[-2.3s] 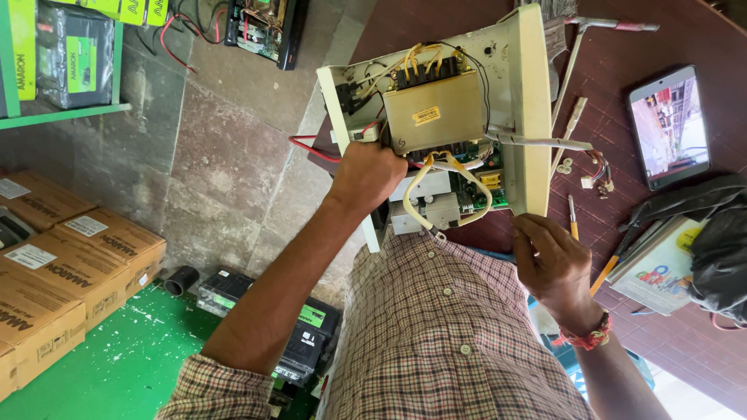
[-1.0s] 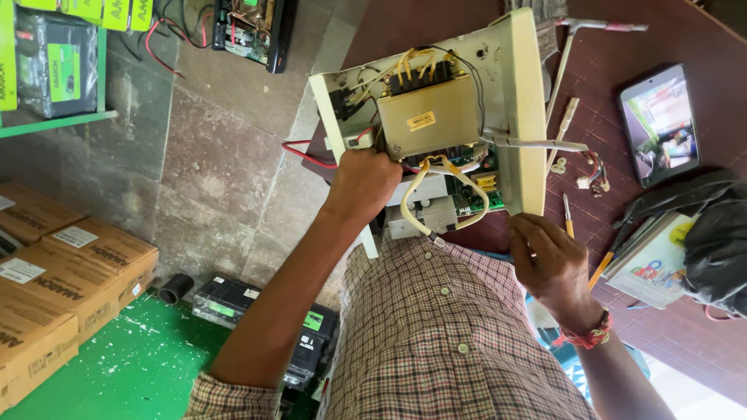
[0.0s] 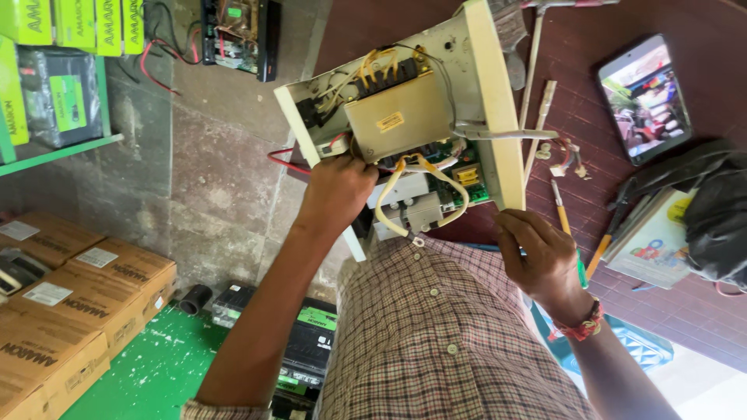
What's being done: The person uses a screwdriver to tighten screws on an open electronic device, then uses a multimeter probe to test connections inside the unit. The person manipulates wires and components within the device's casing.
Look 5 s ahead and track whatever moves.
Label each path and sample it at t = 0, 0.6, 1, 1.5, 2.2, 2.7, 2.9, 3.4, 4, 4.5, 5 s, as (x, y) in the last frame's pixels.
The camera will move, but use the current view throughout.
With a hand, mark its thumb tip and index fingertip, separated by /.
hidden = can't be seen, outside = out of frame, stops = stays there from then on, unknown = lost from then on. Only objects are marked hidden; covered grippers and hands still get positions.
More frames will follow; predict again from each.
metal T-handle socket wrench with red grips: (533, 56) (533, 56) (533, 56) (546, 37) (622, 10) (707, 229) (451, 242) (310, 298) (313, 284) (330, 273) (319, 270)
left hand: (366, 177)/(368, 178) (321, 198)/(317, 191) (303, 210)/(296, 202) (295, 215)/(289, 208) (287, 224)/(281, 217) (277, 208)/(267, 197) (304, 210)/(286, 192) (366, 189)/(369, 173) (372, 189)/(378, 174) stops
right hand: (501, 225)/(500, 216) (525, 222)/(528, 223) (507, 214)/(528, 208) (554, 95)/(562, 92) (622, 76)/(626, 70) outside (675, 256)/(677, 261) (428, 238)/(415, 240) (424, 230)/(403, 230) (430, 219)/(406, 219) (423, 220)/(395, 219)

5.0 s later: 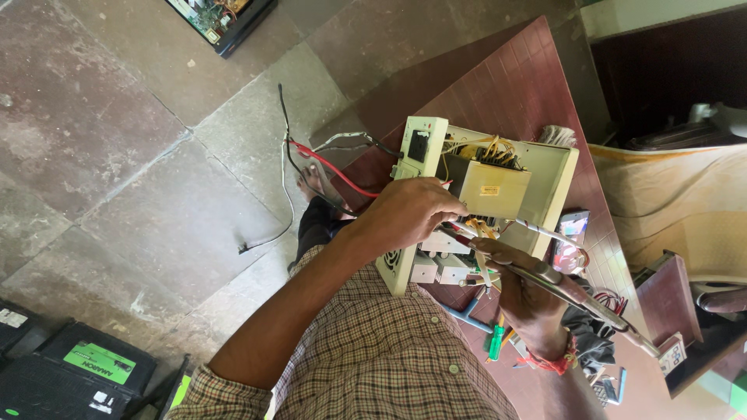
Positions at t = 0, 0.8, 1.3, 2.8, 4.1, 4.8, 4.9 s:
metal T-handle socket wrench with red grips: (525, 272) (539, 269) (528, 273) (533, 282) (544, 275) (542, 267) (538, 265)
left hand: (449, 219)/(461, 211) (452, 218)/(460, 210) (455, 232)/(462, 225) (437, 245)/(471, 229) (455, 237)/(465, 224) stops
right hand: (500, 261)/(499, 253) (507, 251)/(504, 243) (493, 260)/(502, 243) (531, 285)/(523, 266) (520, 262)/(523, 257) (523, 256)/(526, 250) (521, 258)/(519, 247)

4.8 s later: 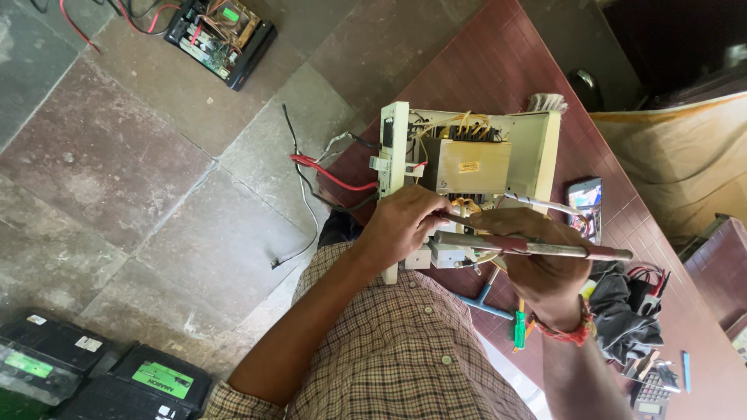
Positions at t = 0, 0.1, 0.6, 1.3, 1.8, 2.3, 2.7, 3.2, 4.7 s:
metal T-handle socket wrench with red grips: (502, 239) (503, 238) (498, 241) (497, 240) (480, 250) (498, 236) (517, 257) (520, 254) hidden
left hand: (443, 223)/(444, 207) (440, 222)/(444, 207) (446, 236)/(448, 214) (442, 231)/(450, 211) (427, 232)/(444, 202) (424, 224)/(449, 206) (401, 204)/(429, 180) (407, 207)/(427, 186) (567, 237)/(551, 198)
right hand: (499, 232)/(498, 225) (502, 235)/(494, 223) (482, 236)/(491, 227) (470, 233)/(476, 219) (450, 244)/(459, 228) (468, 226)/(455, 215) (477, 235)/(473, 232) (491, 241)/(473, 233) (477, 222)/(473, 195)

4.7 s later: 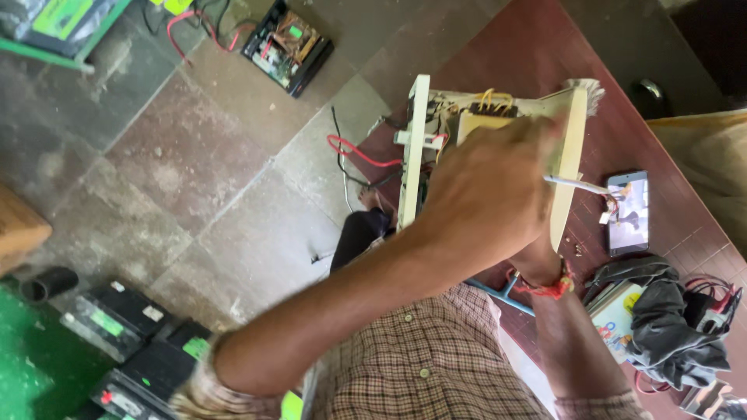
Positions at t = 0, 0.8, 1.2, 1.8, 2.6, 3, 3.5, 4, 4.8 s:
metal T-handle socket wrench with red grips: hidden (520, 197) (503, 179) (532, 139) (562, 162) (519, 195) (535, 178) (528, 180) (535, 199)
left hand: (560, 177)/(544, 136) (510, 244)/(509, 180) (541, 153)/(521, 127) (521, 202)/(569, 161) (631, 185)/(610, 137) (567, 206)/(565, 186) (617, 212)/(564, 144) (603, 229)/(566, 157) (582, 223)/(540, 150)
right hand: (493, 199)/(492, 173) (473, 205)/(482, 196) (470, 194)/(478, 186) (469, 180)/(479, 165) (481, 187)/(476, 169) (480, 190)/(476, 162) (542, 191)/(503, 162) (552, 208)/(508, 165) (535, 211)/(560, 117)

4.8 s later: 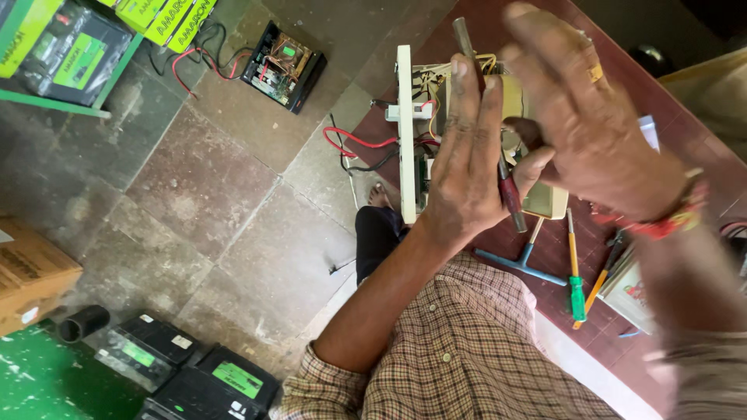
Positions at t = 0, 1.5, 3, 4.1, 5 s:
metal T-handle socket wrench with red grips: (495, 134) (436, 135) (425, 129) (568, 101) (543, 85)
left hand: (549, 150)/(484, 81) (418, 173)/(412, 165) (433, 178)/(419, 155) (407, 148)/(407, 131) (408, 148)/(409, 132)
right hand: (506, 156)/(499, 48) (479, 134)/(459, 123) (465, 139)/(448, 129) (610, 149)/(600, 148) (563, 124)/(571, 128)

